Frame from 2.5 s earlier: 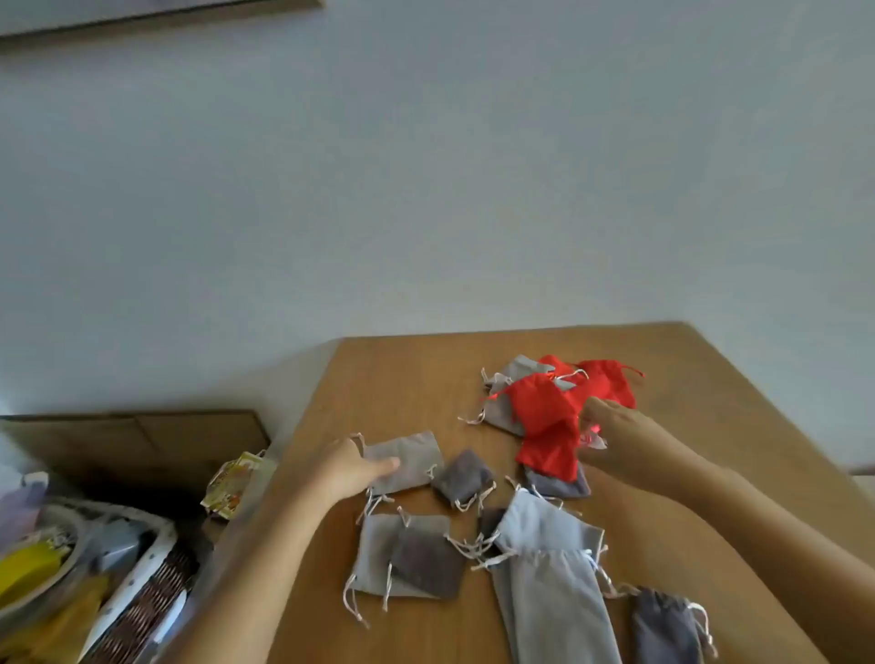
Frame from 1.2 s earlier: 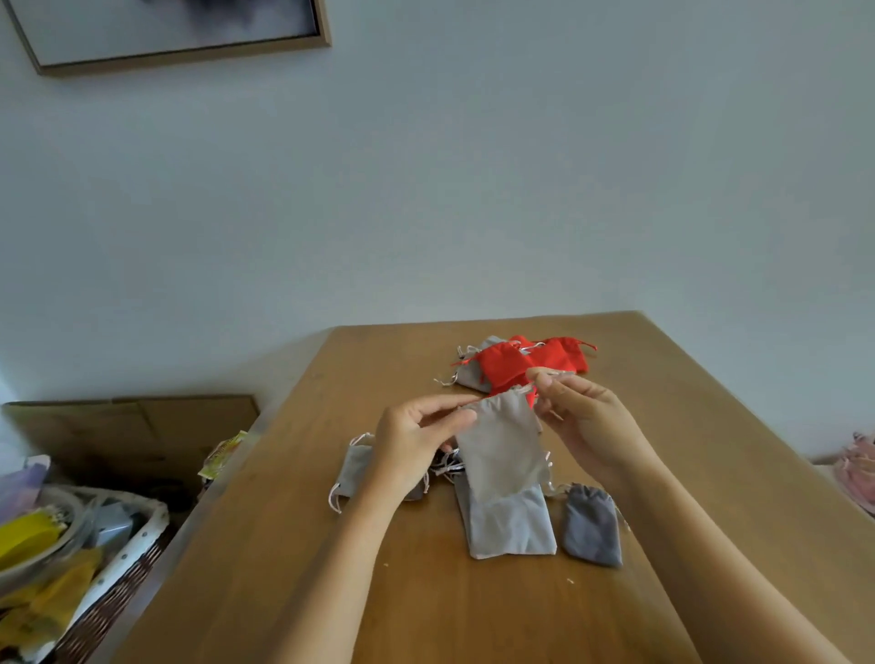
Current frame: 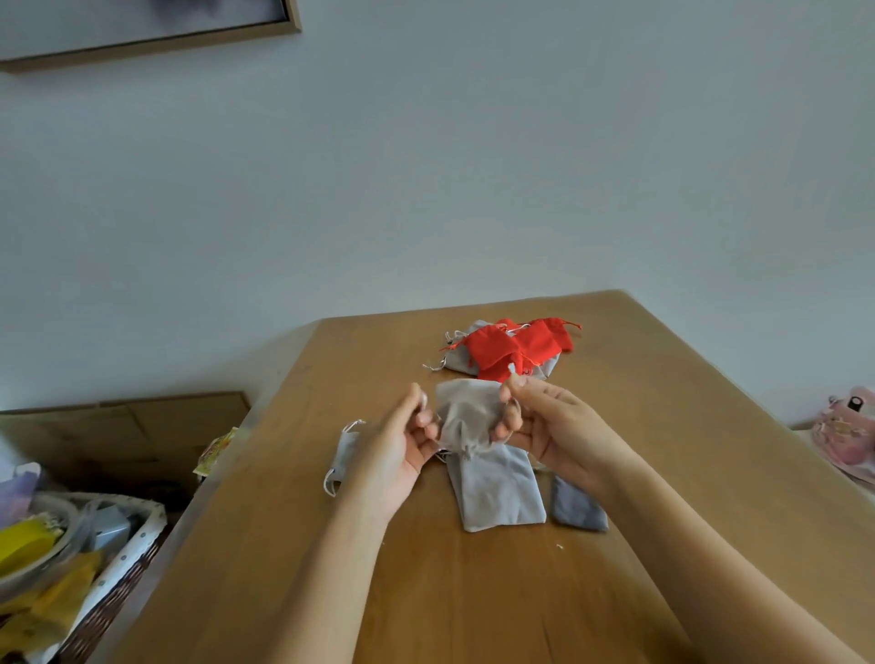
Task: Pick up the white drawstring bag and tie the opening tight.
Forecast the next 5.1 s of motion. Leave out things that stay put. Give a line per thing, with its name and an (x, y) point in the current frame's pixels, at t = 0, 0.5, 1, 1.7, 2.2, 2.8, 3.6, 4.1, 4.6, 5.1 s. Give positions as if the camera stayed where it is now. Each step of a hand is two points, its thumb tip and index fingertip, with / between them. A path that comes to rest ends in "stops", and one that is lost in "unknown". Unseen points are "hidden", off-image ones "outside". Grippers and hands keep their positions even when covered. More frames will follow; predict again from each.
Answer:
light gray drawstring pouch: (469, 413) (484, 462) (492, 478) (490, 467) (493, 473) (488, 440) (473, 495) (468, 481) (465, 460) (464, 412)
left hand: (418, 385)/(427, 400) (474, 426)/(484, 422) (507, 439)/(508, 451) (452, 415)/(464, 419) (472, 406)/(466, 405) (444, 376)/(465, 409) (484, 435)/(495, 466) (471, 427)/(483, 462) (453, 419)/(466, 432) (462, 422)/(453, 411)
right hand: (509, 381)/(498, 401) (484, 409)/(465, 406) (472, 412)/(458, 412) (477, 419)/(472, 435) (476, 394)/(454, 434) (542, 353)/(537, 363) (472, 409)/(451, 418) (463, 421)/(445, 409) (499, 398)/(493, 406) (487, 420)/(480, 432)

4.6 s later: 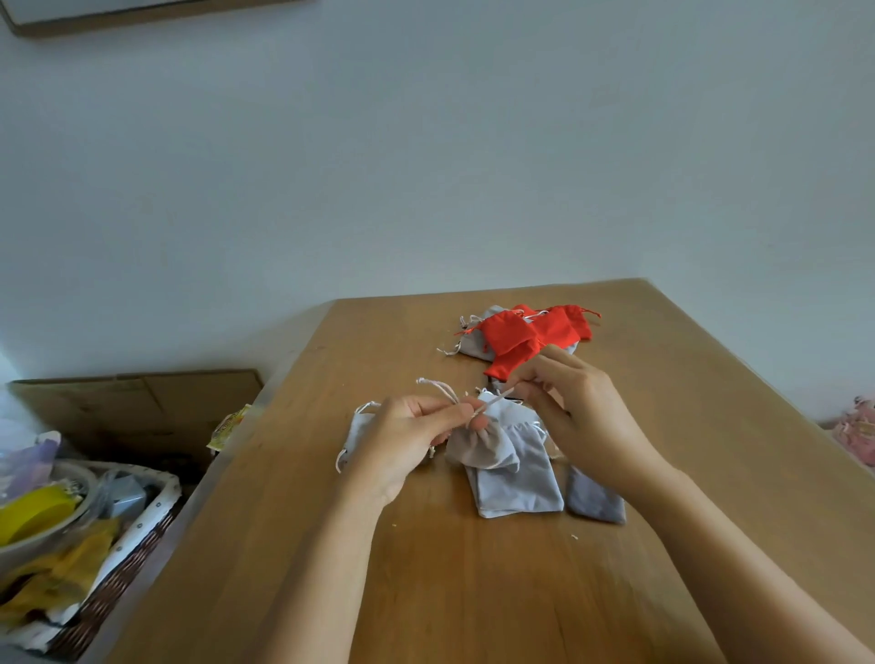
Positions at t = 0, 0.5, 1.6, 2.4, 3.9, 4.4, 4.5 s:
light gray drawstring pouch: (481, 446) (483, 397) (524, 455) (514, 483) (521, 513) (509, 459) (501, 461)
left hand: (470, 404)/(483, 418) (480, 407)/(472, 395) (476, 395)/(482, 385) (503, 409)/(505, 398) (507, 425)/(512, 425) (498, 417)/(497, 433) (496, 416)/(497, 430)
right hand: (519, 385)/(512, 392) (507, 407)/(499, 418) (498, 395)/(500, 406) (514, 428)/(516, 426) (519, 441)/(524, 433) (533, 418)/(518, 399) (532, 416)/(513, 411)

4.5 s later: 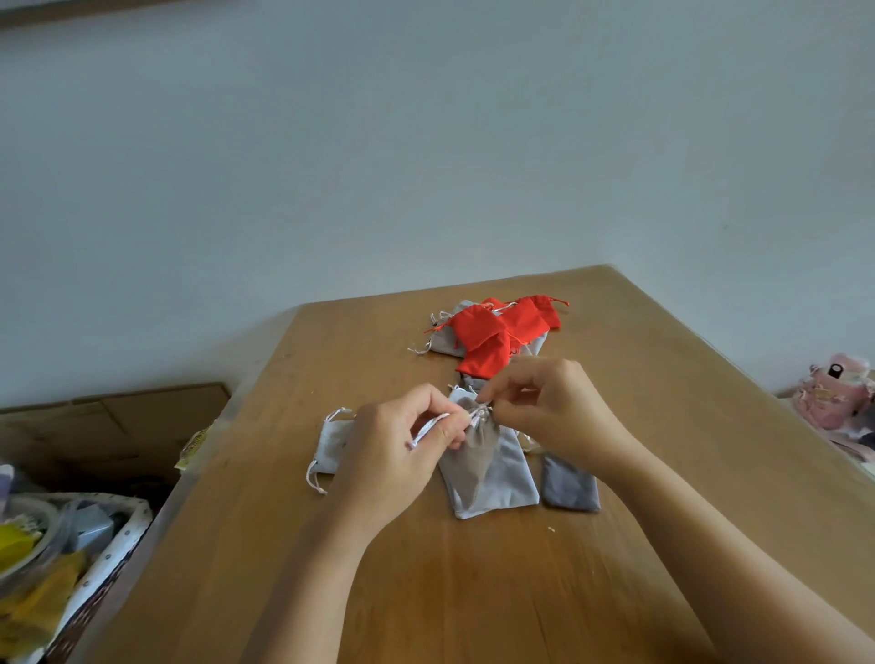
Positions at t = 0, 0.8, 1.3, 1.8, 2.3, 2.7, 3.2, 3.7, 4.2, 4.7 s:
light gray drawstring pouch: (472, 459) (484, 430) (471, 434) (466, 465) (472, 435) (455, 386) (479, 414) (492, 433) (487, 426) (507, 480)
left hand: (463, 413)/(464, 427) (462, 401)/(465, 408) (444, 396)/(446, 413) (458, 446)/(461, 445) (442, 404)/(450, 426) (447, 411)/(449, 409) (448, 426)/(441, 417) (455, 414)/(452, 415) (452, 422)/(457, 414) (458, 401)/(464, 398)
right hand: (502, 409)/(481, 407) (496, 384)/(486, 382) (462, 400)/(453, 401) (453, 422)/(445, 427) (451, 416)/(455, 415) (443, 422)/(452, 425) (446, 423)/(436, 411) (461, 419)/(469, 428) (456, 427)/(467, 432) (476, 406)/(468, 411)

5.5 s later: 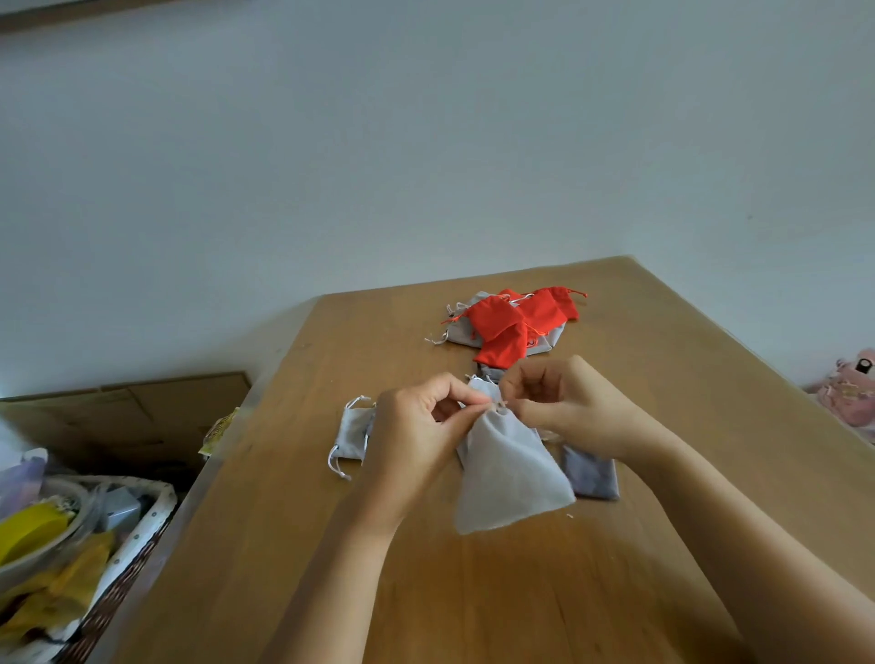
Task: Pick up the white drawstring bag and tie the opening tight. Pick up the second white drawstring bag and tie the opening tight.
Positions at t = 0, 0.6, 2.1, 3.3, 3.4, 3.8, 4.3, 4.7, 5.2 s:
light gray drawstring pouch: (509, 474) (515, 447) (377, 346) (374, 332) stops
light gray drawstring pouch: (353, 433) (353, 433) (353, 433) (331, 402) (348, 359) (461, 399) (501, 398) (481, 422) (454, 366)
left hand: (490, 408)/(488, 406) (481, 393)/(477, 398) (363, 338)/(358, 338) (327, 385)/(326, 391) (340, 337)/(343, 336) (466, 360)/(462, 354) (458, 374)/(470, 359) (431, 397)/(428, 416) (364, 353)/(359, 391)
right hand: (515, 413)/(518, 415) (515, 390)/(510, 380) (473, 379)/(472, 368) (490, 392)/(485, 377) (486, 388)/(484, 359) (484, 381)/(493, 296) (513, 355)/(498, 334) (520, 377)/(499, 367) (577, 322)/(589, 368)

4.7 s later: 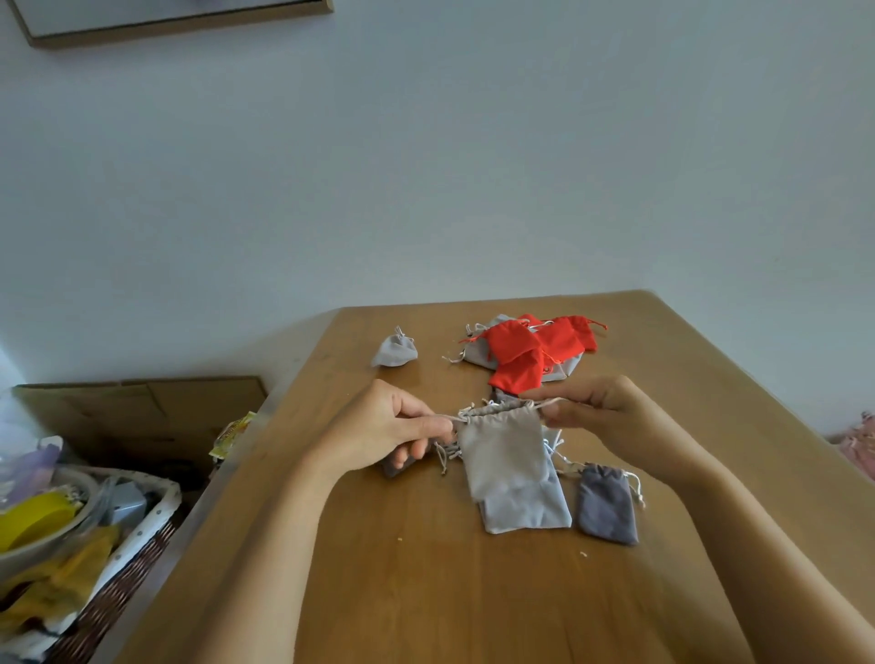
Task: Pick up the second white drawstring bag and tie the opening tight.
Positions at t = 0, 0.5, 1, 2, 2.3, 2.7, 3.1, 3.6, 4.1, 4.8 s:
light gray drawstring pouch: (503, 452) (484, 394) (491, 397) (511, 498) (493, 501) (501, 485) (487, 497) (498, 478) (521, 367) (493, 466)
left hand: (451, 420)/(446, 439) (388, 371)/(380, 409) (406, 365)/(400, 387) (491, 426)/(508, 428) (484, 398)/(494, 416) (473, 414)/(473, 403) (486, 404)/(481, 404) (494, 401)/(484, 415) (479, 381)/(460, 393) (477, 382)/(491, 416)
right hand: (541, 407)/(520, 395) (606, 360)/(613, 405) (579, 352)/(577, 390) (494, 416)/(494, 413) (485, 435)/(502, 427) (495, 413)/(486, 434) (498, 396)/(467, 430) (526, 388)/(514, 391) (579, 351)/(571, 358) (518, 397)/(493, 404)

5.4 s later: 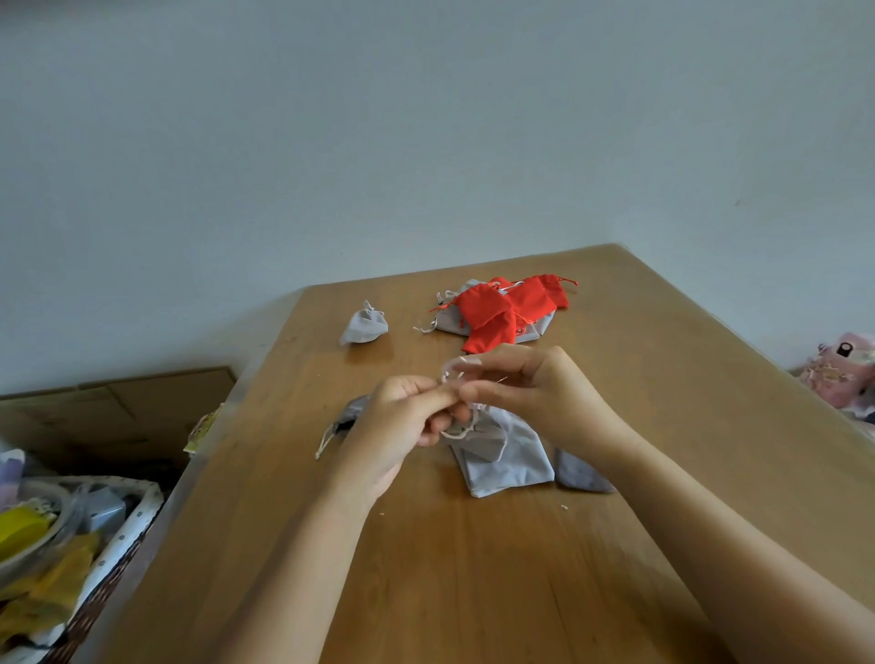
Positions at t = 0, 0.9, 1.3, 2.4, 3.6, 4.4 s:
light gray drawstring pouch: (479, 435) (488, 437) (486, 424) (442, 438) (480, 394) (496, 390)
left hand: (465, 385)/(476, 409) (453, 390)/(466, 383) (452, 400)/(452, 380) (458, 378)/(449, 377) (488, 408)/(468, 421) (502, 398)/(492, 426)
right hand: (463, 386)/(452, 367) (484, 396)/(479, 400) (483, 401)/(488, 418) (470, 390)/(469, 392) (509, 371)/(489, 368) (508, 355)/(500, 356)

